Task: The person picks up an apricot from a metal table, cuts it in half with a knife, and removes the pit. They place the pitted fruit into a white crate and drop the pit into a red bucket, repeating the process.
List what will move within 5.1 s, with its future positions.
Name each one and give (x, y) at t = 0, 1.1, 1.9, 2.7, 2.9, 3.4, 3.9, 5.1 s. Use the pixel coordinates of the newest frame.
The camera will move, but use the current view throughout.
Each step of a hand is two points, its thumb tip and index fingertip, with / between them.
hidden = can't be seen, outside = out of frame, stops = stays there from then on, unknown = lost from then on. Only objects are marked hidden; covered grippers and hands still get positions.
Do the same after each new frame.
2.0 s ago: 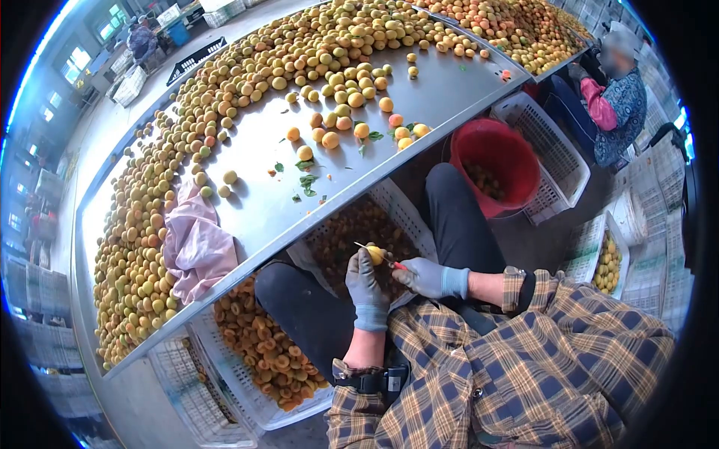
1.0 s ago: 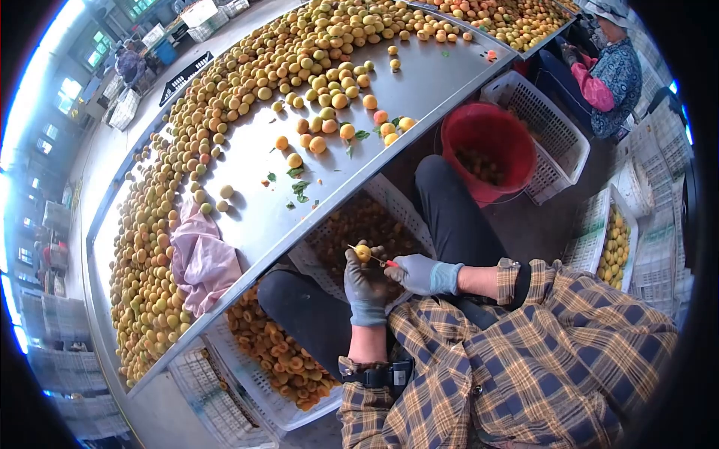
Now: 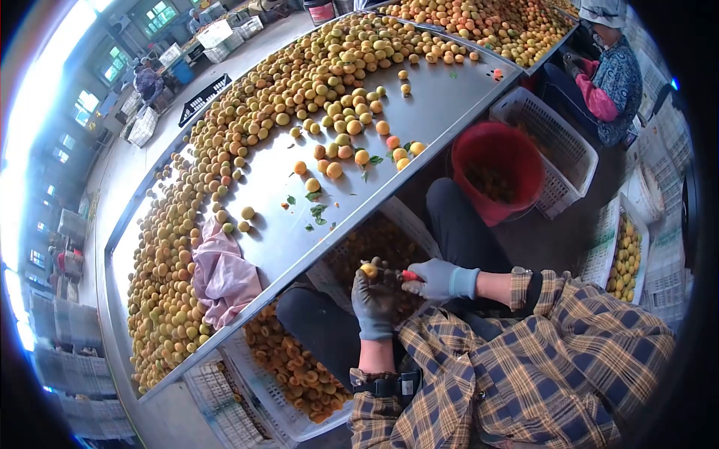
red-handled knife: (398, 274) (384, 234) (382, 224) (379, 238) (368, 243) (359, 250) (363, 244) (375, 234)
yellow apricot: (368, 269) (382, 272) (392, 280) (404, 290) (397, 301) hidden hidden (396, 295)
left hand: (359, 272)/(370, 262) (369, 273)/(383, 267) (372, 272)/(399, 261) (385, 279)/(400, 264) (379, 284)/(394, 277) (379, 263)/(377, 252) (386, 259)/(389, 251) (379, 278)/(392, 275)
right hand: (401, 284)/(410, 278) (381, 250)/(380, 255) (364, 243)/(359, 253) (375, 251)/(375, 266) (366, 255)/(371, 270) (360, 261)/(362, 269) (360, 260)/(351, 262) (366, 249)/(372, 258)

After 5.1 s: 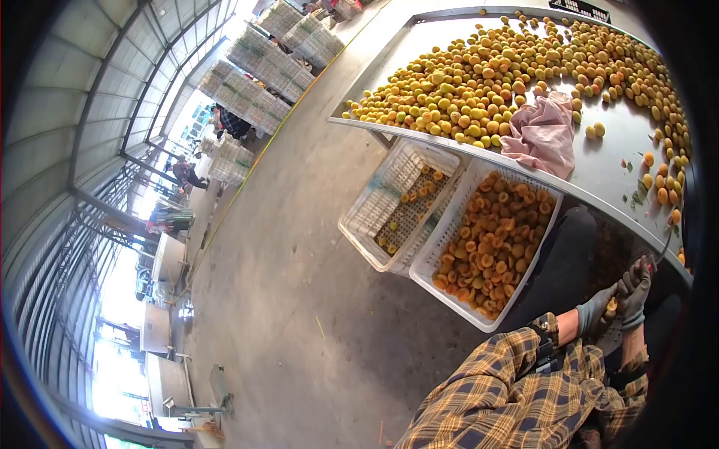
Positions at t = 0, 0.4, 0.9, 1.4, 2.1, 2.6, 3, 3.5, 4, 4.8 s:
red-handled knife: (655, 262) (651, 263) (653, 266) (658, 266) (657, 271) (653, 271) (655, 273) (669, 267) (650, 273) (655, 269)
yellow apricot: (612, 304) (610, 305) (610, 308) (616, 297) (620, 299) (617, 298) (618, 299) (620, 290) (622, 286) (616, 297)
left hand: (621, 283)/(628, 292) (616, 277)/(627, 279) (621, 285)/(627, 298) (621, 273)/(631, 283) (626, 300)/(629, 297) (618, 275)/(624, 282) (616, 276)/(621, 283) (618, 264)/(632, 277) (617, 266)/(623, 281) (609, 270)/(619, 284)
right hand: (644, 260)/(640, 269) (638, 262)/(635, 263) (645, 262)/(640, 272) (648, 260)/(642, 267) (647, 265)/(642, 266) (642, 265)/(636, 267) (643, 267)/(639, 264) (660, 256)/(652, 260) (642, 261)/(635, 265) (646, 260)/(640, 269)

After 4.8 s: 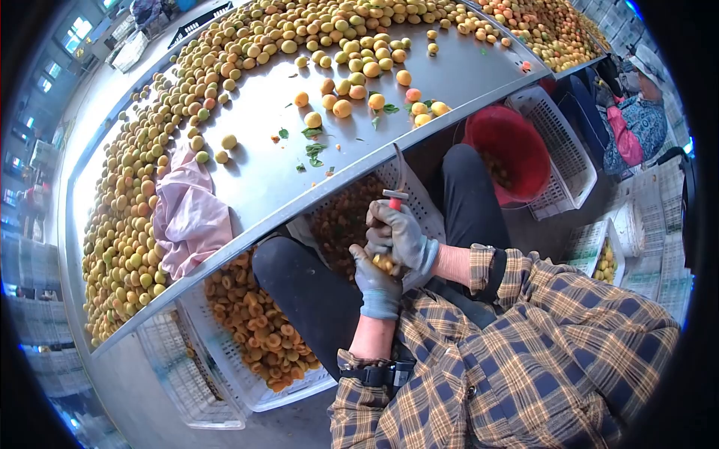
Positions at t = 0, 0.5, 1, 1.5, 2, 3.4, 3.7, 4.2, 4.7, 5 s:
red-handled knife: (397, 194) (393, 234) (398, 217) (390, 215) (400, 198) (386, 236) (376, 232) (381, 234) stops
yellow apricot: (384, 263) (377, 249) (275, 302) hidden hidden hidden hidden hidden hidden hidden
yellow-orange apricot: (313, 120) (313, 120) (313, 120) (310, 125) (342, 192) (365, 228) (359, 228) (377, 228) (363, 231) (362, 231)
left hand: (351, 248)/(378, 237) (345, 230)/(379, 224) (258, 289)/(263, 278) (307, 124)/(302, 110) (352, 189)/(342, 168) (360, 226)/(371, 217) (350, 228)/(369, 223) (364, 229)/(381, 229) (353, 231)/(368, 235) (360, 231)/(363, 233)
right hand: (375, 204)/(376, 222) (382, 242)/(379, 232) (398, 241)/(395, 224) (396, 231)/(391, 228) (403, 210)/(394, 217) (391, 247)/(397, 250) (382, 242)/(389, 249) (392, 249)/(388, 251) (387, 244)/(385, 250) (386, 242)/(383, 255)

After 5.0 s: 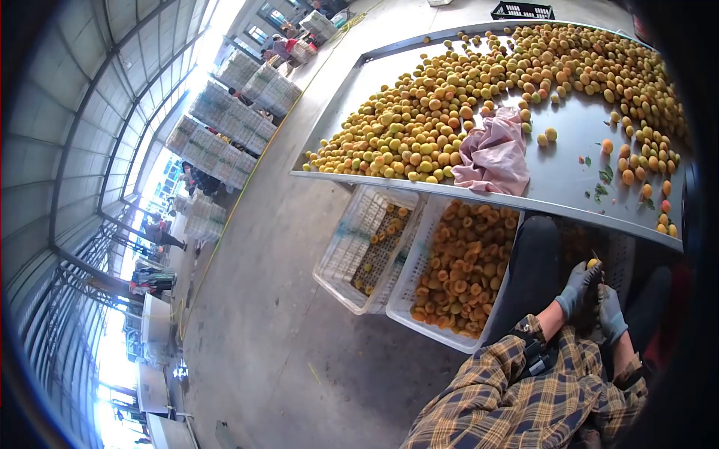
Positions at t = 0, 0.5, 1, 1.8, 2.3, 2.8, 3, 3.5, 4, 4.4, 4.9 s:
red-handled knife: (600, 281) (600, 274) (597, 278) (598, 281) (601, 284) (605, 282) (606, 278) (608, 263) (640, 248) (620, 258) (650, 248)
yellow-orange apricot: (593, 265) (592, 264) (591, 266) (599, 265) (595, 270) (603, 287) (603, 286) (604, 272) (604, 266) (617, 271) (612, 283)
left hand: (599, 260)/(598, 264) (596, 255)/(597, 266) (591, 253)/(593, 268) (588, 255)/(595, 267) (585, 260)/(594, 273) (604, 276)/(609, 290) (601, 269)/(608, 286) (596, 264)/(598, 282) (590, 250)/(606, 262) (576, 246)/(595, 242) (607, 262)/(618, 274)
right hand: (600, 284)/(591, 291) (599, 281)/(590, 287) (594, 283)/(588, 289) (597, 288)/(597, 295) (599, 290)/(599, 295) (604, 297)/(612, 276) (600, 294)/(608, 275) (601, 272)/(604, 272) (640, 256)/(623, 258) (615, 269)/(605, 270) (645, 252)/(639, 251)

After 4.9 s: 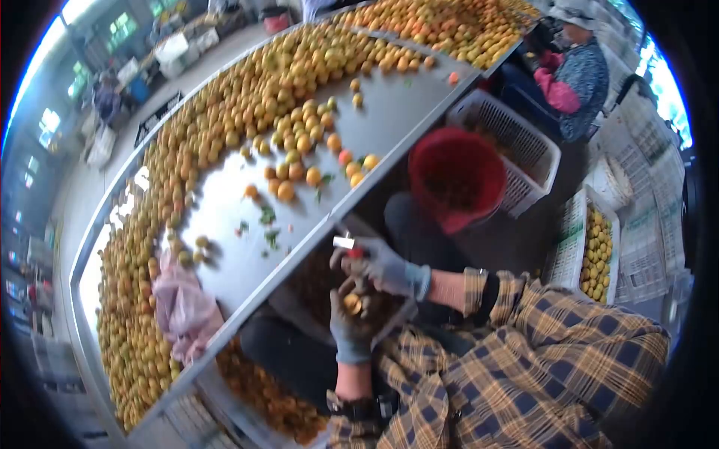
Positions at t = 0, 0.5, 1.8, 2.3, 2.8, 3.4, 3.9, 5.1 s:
red-handled knife: (347, 244) (355, 271) (355, 297) (390, 114) (343, 83) (280, 142) (234, 163) (319, 157)
yellow-orange apricot: (354, 303) (361, 308) (246, 375) hidden hidden hidden hidden hidden
bunch of whole apricots: (302, 139) (302, 139) (302, 139) (302, 139) (302, 139) (290, 173) (302, 207) (311, 208)
left hand: (333, 290)/(356, 279) (330, 297)/(362, 278) (238, 371)/(235, 359) (234, 239)/(225, 228) (244, 224)/(226, 211) (241, 221)/(219, 207) (243, 220)/(221, 209) (245, 224)/(234, 214)
right hand: (343, 259)/(337, 263) (339, 289)/(340, 294) (362, 307)/(355, 300) (375, 103)/(377, 110) (334, 81)/(337, 84) (284, 150)/(280, 150) (237, 167)/(238, 163) (316, 161)/(316, 157)

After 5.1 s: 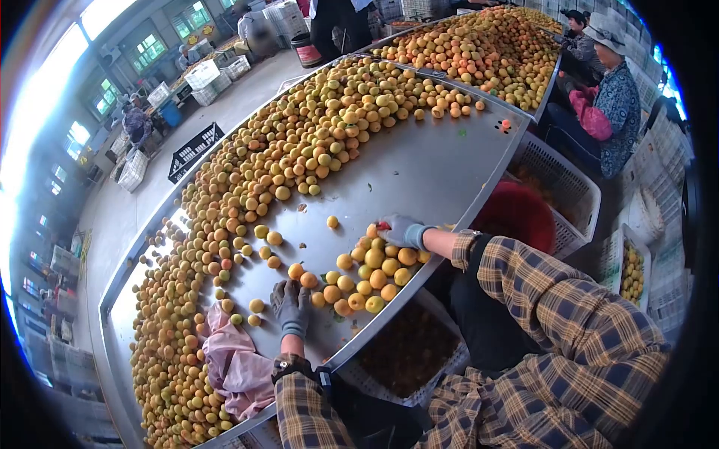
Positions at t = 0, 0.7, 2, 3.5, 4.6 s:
red-handled knife: (381, 227) (443, 297) (424, 361) (407, 365) (423, 363)
left hand: (306, 293)/(293, 281) (368, 242)/(364, 217) (391, 365)/(411, 351) (401, 369)/(413, 358) (397, 371)/(413, 358)
right hand: (379, 231)/(377, 225) (449, 317)/(431, 310) (437, 372)/(433, 376) (421, 367)/(421, 358) (426, 370)/(430, 372)

